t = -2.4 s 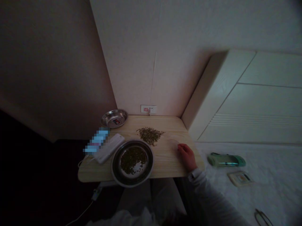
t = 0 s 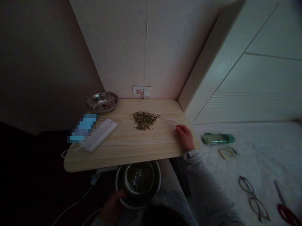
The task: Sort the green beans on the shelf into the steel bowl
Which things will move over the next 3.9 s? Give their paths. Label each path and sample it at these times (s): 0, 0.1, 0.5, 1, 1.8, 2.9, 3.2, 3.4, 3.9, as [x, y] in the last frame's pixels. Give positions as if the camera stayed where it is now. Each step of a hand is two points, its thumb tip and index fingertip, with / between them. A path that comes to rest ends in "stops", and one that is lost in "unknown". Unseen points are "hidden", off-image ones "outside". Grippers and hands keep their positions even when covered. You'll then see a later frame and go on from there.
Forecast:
steel bowl of green beans: [138, 183] [139, 182] [141, 176] [142, 175] [141, 179] [142, 176] stops
clear plastic protractor: [172, 125] [170, 125] [159, 127] [160, 126] [158, 126] [154, 133] [154, 133] [153, 135] [154, 137]
left hand: [128, 194]/[129, 184] [129, 191]/[129, 181] [133, 184]/[133, 174] [134, 179]/[136, 170] [133, 184]/[133, 181] [136, 183]/[138, 169] stops
right hand: [178, 128]/[177, 128] [176, 128]/[175, 127] [165, 130]/[164, 128] [165, 129]/[164, 127] [164, 130]/[162, 127] [162, 134]/[157, 131] [163, 134]/[159, 131] [161, 136]/[157, 134] [162, 137]/[158, 135]

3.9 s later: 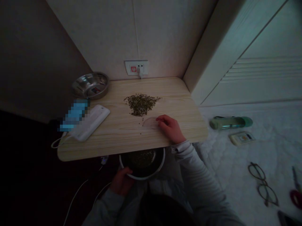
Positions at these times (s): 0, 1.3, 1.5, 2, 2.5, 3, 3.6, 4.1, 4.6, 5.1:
clear plastic protractor: [151, 123] [144, 141] [143, 147] [158, 126] [150, 124] [150, 125] [144, 130] [142, 134] [151, 126] [149, 125]
right hand: [160, 123]/[156, 122] [153, 140]/[149, 138] [153, 145]/[148, 143] [167, 129]/[165, 126] [159, 126]/[157, 124] [159, 126]/[156, 124] [154, 132]/[150, 129] [150, 139]/[148, 136] [157, 131]/[157, 128] [155, 130]/[154, 128]

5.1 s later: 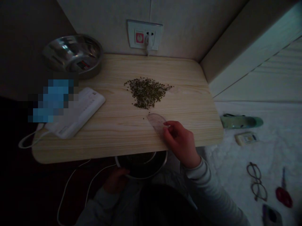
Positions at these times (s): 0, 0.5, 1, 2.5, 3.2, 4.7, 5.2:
clear plastic protractor: [157, 122] [163, 119] [159, 119] [154, 123] [148, 120] [160, 114] [157, 118]
left hand: [131, 169]/[135, 155] [131, 169]/[136, 156] [131, 170]/[135, 156] [131, 170]/[136, 156] [129, 170]/[133, 158] [128, 172]/[132, 158] [128, 172]/[131, 164]
right hand: [165, 130]/[164, 126] [170, 128]/[169, 124] [167, 126]/[166, 122] [164, 131]/[161, 126] [158, 126]/[155, 121] [170, 120]/[167, 114] [169, 123]/[165, 118]

